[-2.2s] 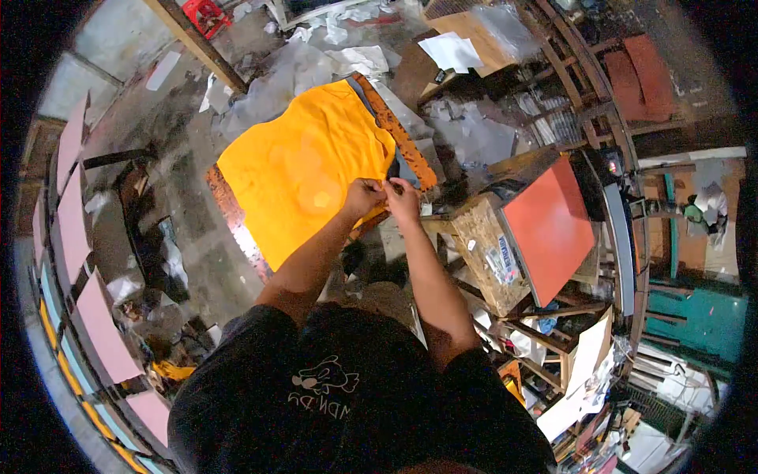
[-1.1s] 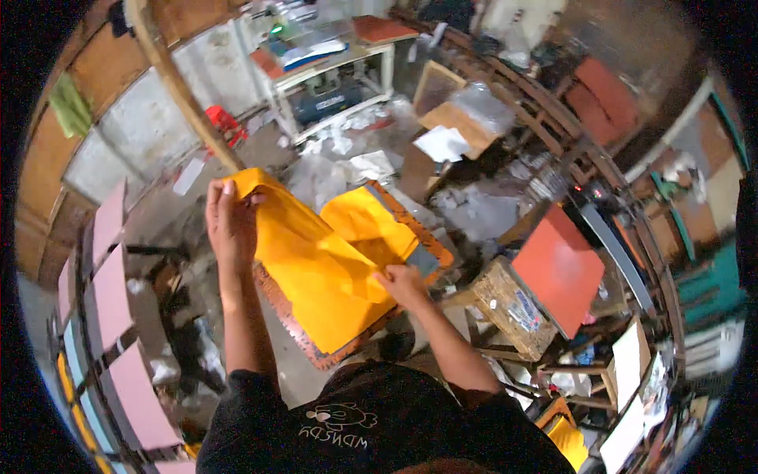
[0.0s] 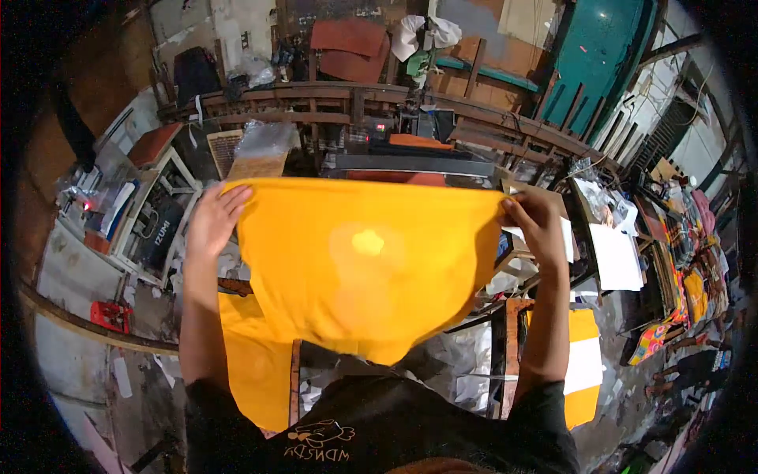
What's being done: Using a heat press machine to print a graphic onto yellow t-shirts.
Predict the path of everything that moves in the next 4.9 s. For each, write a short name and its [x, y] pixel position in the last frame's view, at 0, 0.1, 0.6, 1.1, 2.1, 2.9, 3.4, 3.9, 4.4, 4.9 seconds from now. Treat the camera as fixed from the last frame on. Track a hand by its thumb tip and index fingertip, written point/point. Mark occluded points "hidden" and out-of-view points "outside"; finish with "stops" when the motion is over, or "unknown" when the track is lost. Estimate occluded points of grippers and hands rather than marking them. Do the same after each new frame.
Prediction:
yellow t-shirt with pink bunny print: [370, 261] [376, 249] [380, 196] [386, 204] [402, 222] stops
white paper sheet: [561, 237] [561, 237] [561, 237] [561, 237] [536, 222] [436, 199] [400, 215] [386, 216] [384, 218] [380, 214]
left hand: [217, 187]/[228, 184] [256, 156]/[267, 159] [294, 216]/[298, 216] [300, 230]/[302, 235] [340, 371]/[339, 367] [341, 322]/[349, 325] [380, 228]/[362, 229] [367, 239]/[359, 235] [365, 236]/[345, 219] [352, 227]/[353, 229]
right hand: [509, 203]/[507, 207] [492, 170]/[491, 175] [457, 219]/[457, 216] [454, 238]/[453, 232] [517, 228]/[486, 234] [398, 222]/[395, 232] [401, 246]/[407, 244] [391, 253]/[402, 235] [407, 224]/[420, 208] [395, 242]/[406, 238]

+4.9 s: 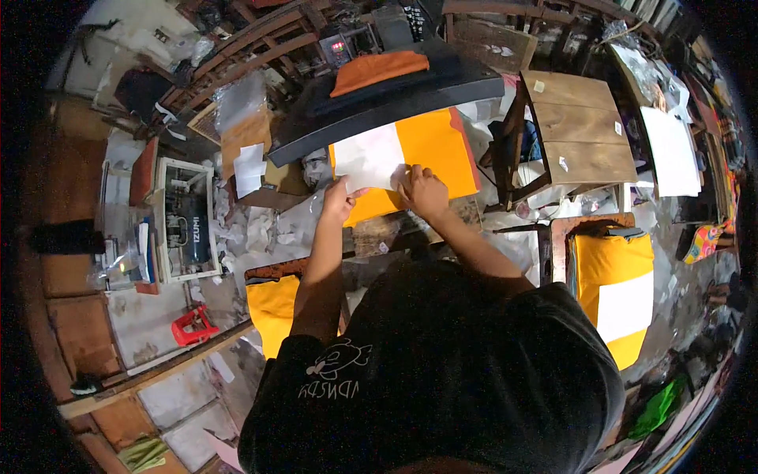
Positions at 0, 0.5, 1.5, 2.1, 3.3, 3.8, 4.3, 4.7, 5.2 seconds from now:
black heat press lid with handle: [381, 97] [381, 97] [381, 97] [381, 97] [381, 97] [395, 119] [397, 141] [401, 147] [398, 131]
left hand: [349, 178]/[352, 177] [348, 189]/[347, 197] [358, 190]/[355, 199] [359, 190]/[353, 196] unknown
right hand: [401, 184]/[413, 172] [409, 176]/[420, 178] [414, 175]/[425, 173] [416, 172]/[428, 172] [473, 265]/[477, 262] [496, 305]/[497, 306] [504, 317]/[508, 314] [589, 328]/[578, 327] [622, 321]/[617, 319]

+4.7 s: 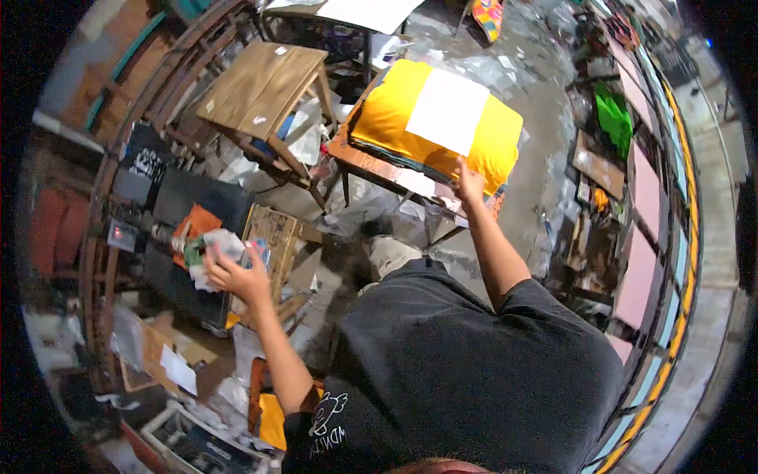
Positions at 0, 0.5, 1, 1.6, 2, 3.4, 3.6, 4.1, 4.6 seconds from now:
white paper sheet: [447, 110] [449, 99] [456, 75] [440, 41] [268, 49] [260, 93] stops
black heat press lid with handle: [199, 243] [198, 220] stops
left hand: [251, 245]/[221, 241] [419, 185]/[419, 163] [418, 179]/[415, 169] [401, 32]/[405, 48] [249, 57]/[241, 65] [214, 145]/[174, 154] [230, 159]/[199, 161] [436, 124]/[436, 99] [439, 153]/[452, 129]
right hand: [453, 161]/[450, 172] [465, 122]/[459, 127] [481, 47]/[482, 50] [425, 48]/[418, 57] [406, 129]/[422, 112] [427, 125]/[428, 122] [436, 110]/[440, 107] [500, 292]/[505, 295] [503, 187]/[512, 197]

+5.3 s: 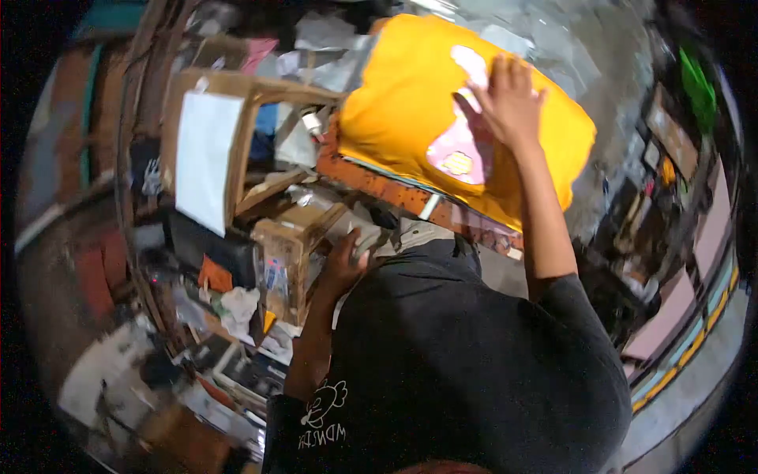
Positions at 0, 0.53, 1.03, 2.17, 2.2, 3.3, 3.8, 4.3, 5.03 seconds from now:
yellow t-shirt with pink bunny print: [269, 319] [269, 319] [269, 319] [269, 319] [269, 319] [228, 260] [226, 267] [236, 266] [236, 266]
black heat press lid with handle: [213, 255] [199, 294] [196, 314] [177, 302] [175, 305] [178, 281] stops
folded rust-orange cloth: [214, 274] [214, 274] [214, 274] [168, 271] [164, 272] [424, 215] [429, 206] [250, 251] [222, 242]
left hand: [368, 251]/[361, 229] [261, 297]/[237, 295] [250, 303]/[233, 295] [92, 347]/[78, 344] [94, 351]/[79, 347] [256, 241]/[252, 237] [273, 241]/[272, 242] [327, 304]/[328, 303] [321, 329]/[319, 334]
right hand: [476, 84]/[504, 56] [451, 74]/[466, 62] [305, 274]/[303, 263] [162, 299]/[160, 288] [155, 298]/[154, 287] [417, 229]/[413, 220] [419, 213]/[412, 207] [234, 282]/[229, 274] [232, 279]/[213, 263]

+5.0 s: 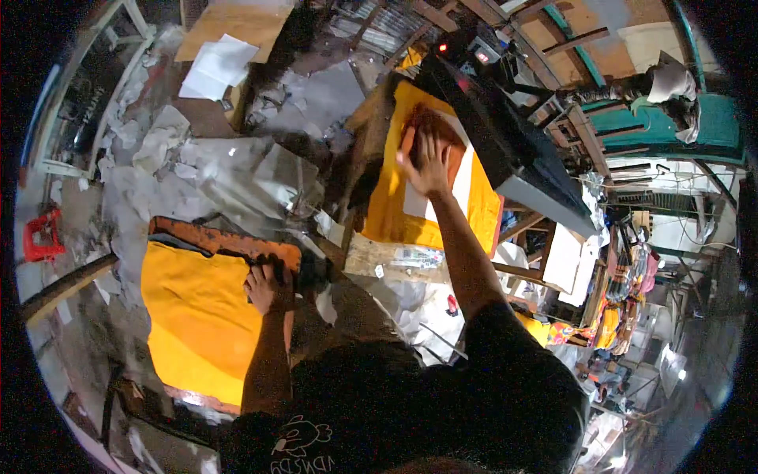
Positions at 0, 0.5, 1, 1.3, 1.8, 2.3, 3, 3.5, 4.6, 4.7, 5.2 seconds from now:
yellow t-shirt with pink bunny print: [436, 178] [436, 178] [436, 178] [436, 178] [436, 178] [436, 178] [436, 178] [442, 189] [459, 205] [450, 203] [486, 218]
white paper sheet: [441, 175] [441, 175] [441, 175] [441, 175] [441, 175] [441, 175] [441, 175] [441, 175] [441, 175] [441, 175] [462, 191]
folded rust-orange cloth: [429, 142] [428, 135] [421, 184] [422, 211] [416, 205] [438, 179] [432, 235] [541, 291] [583, 199] stops
left hand: [281, 269]/[263, 263] [278, 266]/[263, 267] [275, 262]/[258, 263] [276, 264]/[256, 260] [273, 260]/[255, 253] [289, 258]/[284, 244] [354, 234]/[333, 203] [343, 218]/[338, 209] [320, 221]/[318, 215] [316, 219]/[314, 213] [315, 207]/[310, 206]
right hand: [405, 158]/[428, 132] [407, 153]/[423, 134] [401, 205]/[424, 172] [413, 232]/[428, 197] [379, 238]/[415, 199] [402, 165]/[427, 137] [432, 261]/[430, 250] [582, 296]/[562, 272] [484, 256]/[483, 249] [478, 250]/[477, 243] [507, 274]/[508, 267]

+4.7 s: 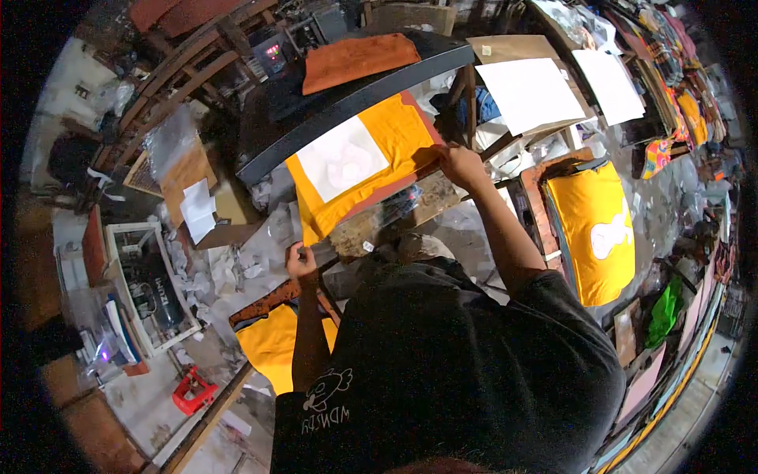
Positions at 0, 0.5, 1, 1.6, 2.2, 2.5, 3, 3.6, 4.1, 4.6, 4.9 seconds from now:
yellow t-shirt with pink bunny print: [359, 158] [355, 155] [446, 289] [612, 269] [678, 211] [674, 211] [658, 214] [657, 221] [649, 232] [622, 246] [616, 245]
white paper sheet: [342, 159] [345, 147] hidden hidden hidden hidden hidden hidden hidden [625, 243] [619, 240]
left hand: [309, 242]/[305, 239] [267, 249]/[266, 249] [244, 294]/[239, 285] [650, 119]/[648, 114] [693, 109]/[692, 111] [681, 112]/[678, 114] [672, 120]/[671, 123] [667, 121]/[666, 125] [645, 128]/[645, 135] [567, 156]/[567, 162] [558, 163]/[557, 168]
right hand: [448, 159]/[445, 152] [479, 161]/[476, 154] [611, 276]/[609, 272] [674, 345]/[674, 341] [708, 307]/[708, 303] [699, 300]/[698, 297] [684, 298]/[683, 294] [677, 307]/[676, 304] [659, 325]/[658, 323] [600, 330]/[600, 328] [590, 326]/[592, 326]

